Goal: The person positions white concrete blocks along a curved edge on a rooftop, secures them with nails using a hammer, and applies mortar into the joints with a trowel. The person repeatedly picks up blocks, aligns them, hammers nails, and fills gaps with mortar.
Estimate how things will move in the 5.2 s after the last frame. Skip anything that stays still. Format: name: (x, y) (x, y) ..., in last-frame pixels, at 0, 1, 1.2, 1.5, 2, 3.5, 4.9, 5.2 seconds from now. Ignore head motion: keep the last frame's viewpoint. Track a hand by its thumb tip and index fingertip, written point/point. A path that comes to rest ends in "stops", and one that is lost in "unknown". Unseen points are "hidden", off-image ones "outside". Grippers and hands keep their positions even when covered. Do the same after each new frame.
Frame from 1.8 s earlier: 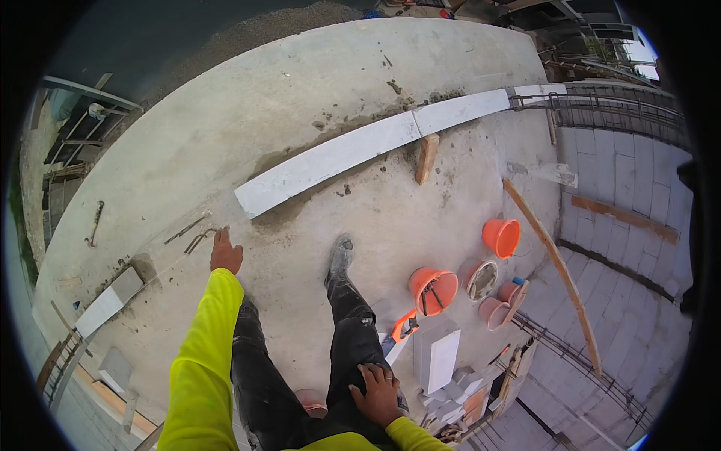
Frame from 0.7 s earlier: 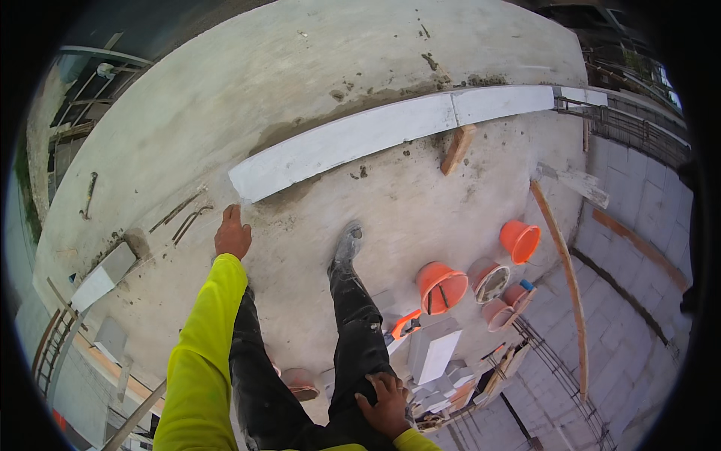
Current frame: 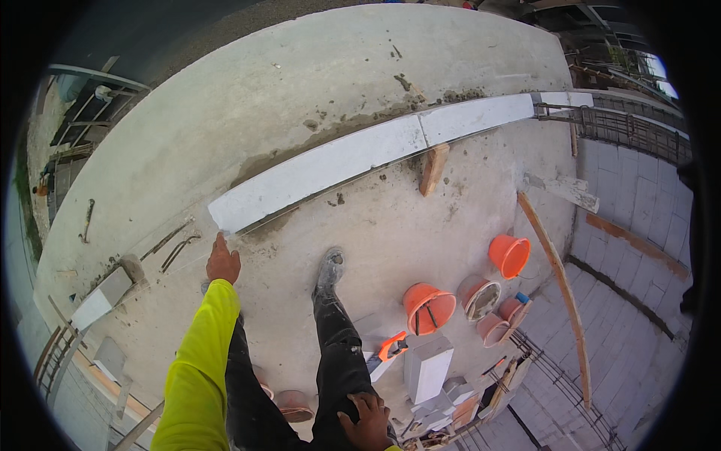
claw hammer with red and yellow handle: (88, 221) (88, 221) (88, 221) (88, 221) (88, 221) (88, 221) (99, 226) (108, 275)
thin string guide line: (224, 238) (226, 236) (222, 233) (221, 235) (217, 233) (170, 268) stops
left hand: (236, 252)/(221, 231) (233, 245)/(220, 228) (230, 243)/(218, 227) (229, 247)/(215, 229) (224, 242)/(212, 226) (119, 345)/(115, 336) (99, 232)/(97, 224) (114, 277)/(116, 271)
right hand: (341, 414)/(351, 395) (345, 416)/(354, 397) (343, 415)/(352, 397) (343, 415)/(352, 397) (342, 414)/(352, 396) (266, 378)/(275, 358) (277, 310)/(288, 306) (189, 322)/(200, 305)

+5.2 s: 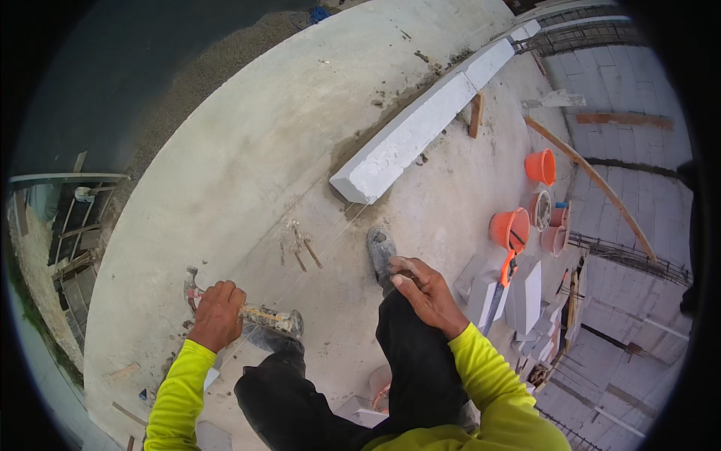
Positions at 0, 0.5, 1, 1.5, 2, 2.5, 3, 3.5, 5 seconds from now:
claw hammer with red and yellow handle: (234, 309) (499, 275) (515, 237) (483, 137) (477, 121) (464, 142) (394, 199) (394, 195) (467, 124)
left hand: (234, 315)/(238, 303) (438, 244)/(443, 193) (389, 127)/(384, 91) (425, 111)/(409, 86) (425, 111)/(411, 87) (425, 109)/(408, 85) (429, 110)/(412, 82) (430, 109)/(414, 80) (428, 116)/(415, 89)
right hand: (399, 287)/(397, 268) (485, 325)/(472, 303) (499, 247)/(491, 248) (472, 140)/(463, 143) (468, 127)/(459, 128) (454, 146)/(445, 147) (389, 204)/(381, 207) (387, 197)/(379, 200) (458, 127)/(451, 128)

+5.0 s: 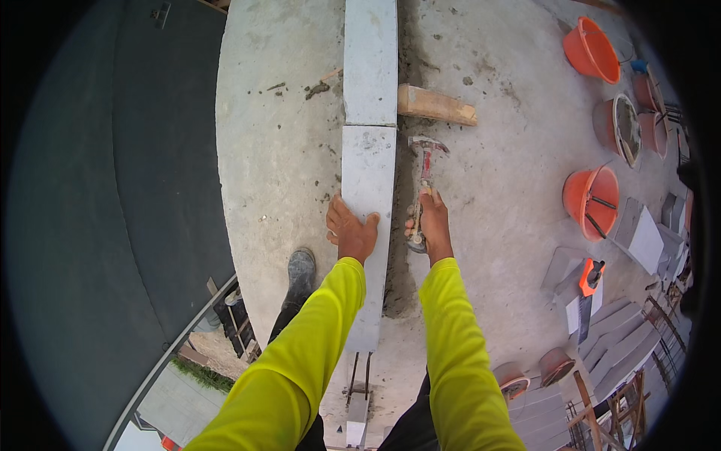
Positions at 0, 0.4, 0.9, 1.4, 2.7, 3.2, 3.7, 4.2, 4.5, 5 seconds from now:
claw hammer with red and yellow handle: (425, 189) (417, 176) (440, 246) (429, 295) (438, 363) (432, 387) (452, 323) (433, 333) (435, 330) (483, 351)
left hand: (375, 219)/(336, 195) (372, 218)/(334, 196) (373, 216)/(333, 195) (369, 206)/(327, 187) (355, 197)/(315, 177) (443, 364)/(439, 367) (468, 316)/(464, 305) (440, 327)/(435, 315) (443, 326)/(438, 309) (497, 351)/(505, 335)
right hand: (422, 188)/(416, 189) (413, 176)/(409, 179) (437, 255)/(435, 246) (425, 302)/(424, 292) (433, 369)/(432, 362) (421, 419)/(439, 398) (576, 320)/(576, 313) (576, 200)/(578, 203) (590, 206)/(590, 210) (516, 350)/(515, 352)

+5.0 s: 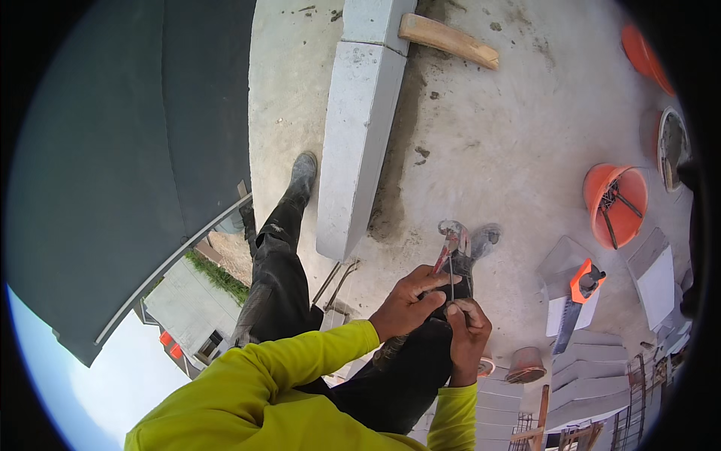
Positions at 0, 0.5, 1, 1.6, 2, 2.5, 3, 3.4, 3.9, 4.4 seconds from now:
claw hammer with red and yellow handle: (422, 289) (361, 365) (413, 347) (388, 261) (380, 249) (376, 247) (379, 248) (374, 245) (378, 246) (373, 240)
steel nail: (452, 282) (351, 315) (363, 247) (387, 206) (378, 202) (378, 203) (377, 203) (377, 203) (376, 202) hidden
left hand: (437, 297)/(452, 283) (338, 331)/(343, 333) (354, 251)/(354, 250) (380, 202)/(382, 205) (372, 201)/(374, 201) (373, 207)/(373, 199) (370, 203)/(373, 198) (371, 203)/(372, 200) (371, 198)/(371, 196) (369, 194)/(371, 195)
right hand: (461, 307)/(459, 309) (331, 379)/(341, 370) (388, 352)/(400, 351) (375, 266)/(381, 264) (369, 255)/(377, 251) (366, 255)/(376, 250) (367, 256)/(377, 251) (365, 253)/(375, 248) stops

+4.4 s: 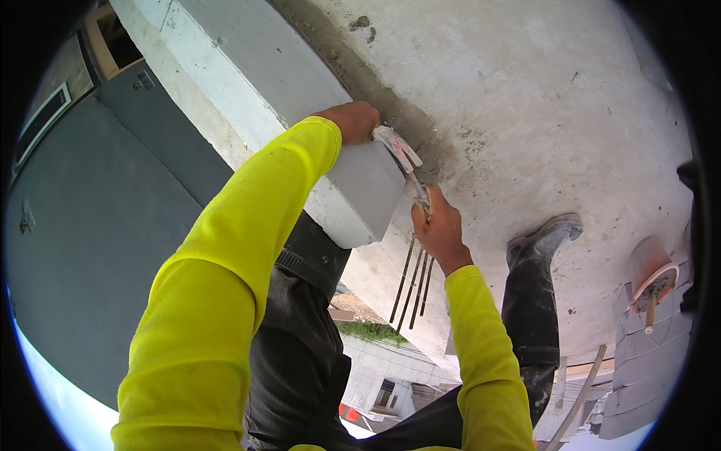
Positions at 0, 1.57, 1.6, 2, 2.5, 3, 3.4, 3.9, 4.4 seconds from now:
claw hammer with red and yellow handle: (416, 185) (442, 185) (423, 180) (410, 179) (443, 173) (412, 173) (416, 175) (412, 178) (435, 169)
left hand: (361, 129)/(371, 132) (340, 178)/(274, 175) stops
right hand: (415, 207)/(423, 192) (422, 191)/(430, 179) (418, 192)/(426, 181) (414, 198)/(419, 185) (421, 191)/(430, 180) (418, 193)/(424, 181) (417, 194)/(422, 181) (418, 195)/(422, 185) (418, 192)/(426, 178)

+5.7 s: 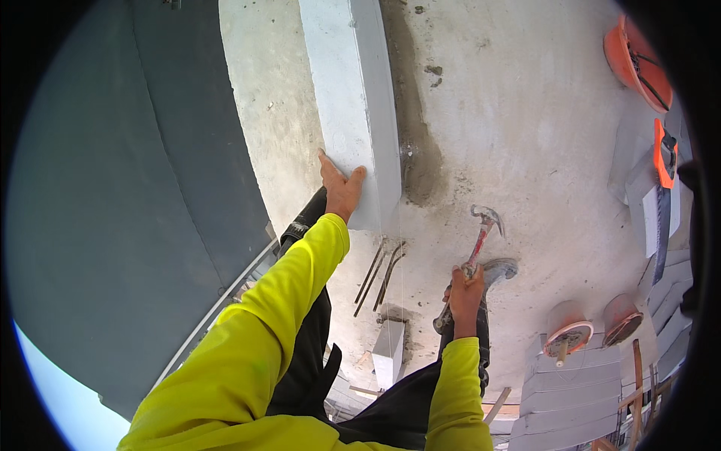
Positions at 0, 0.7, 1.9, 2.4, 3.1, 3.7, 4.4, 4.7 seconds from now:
claw hammer with red and yellow handle: (469, 267) (415, 183) (415, 35) (546, 84) (546, 84) (546, 84) (540, 96) (528, 110)
steel nail: hidden hidden hidden hidden (655, 84) outside outside outside
left hand: (360, 170)/(319, 150) (370, 180)/(333, 158) (336, 18)/outside (305, 22)/outside (310, 24)/outside outside outside outside
right hand: (455, 268)/(461, 267) (406, 171)/(408, 176) (405, 19)/(407, 32) (608, 67)/(607, 68) unknown

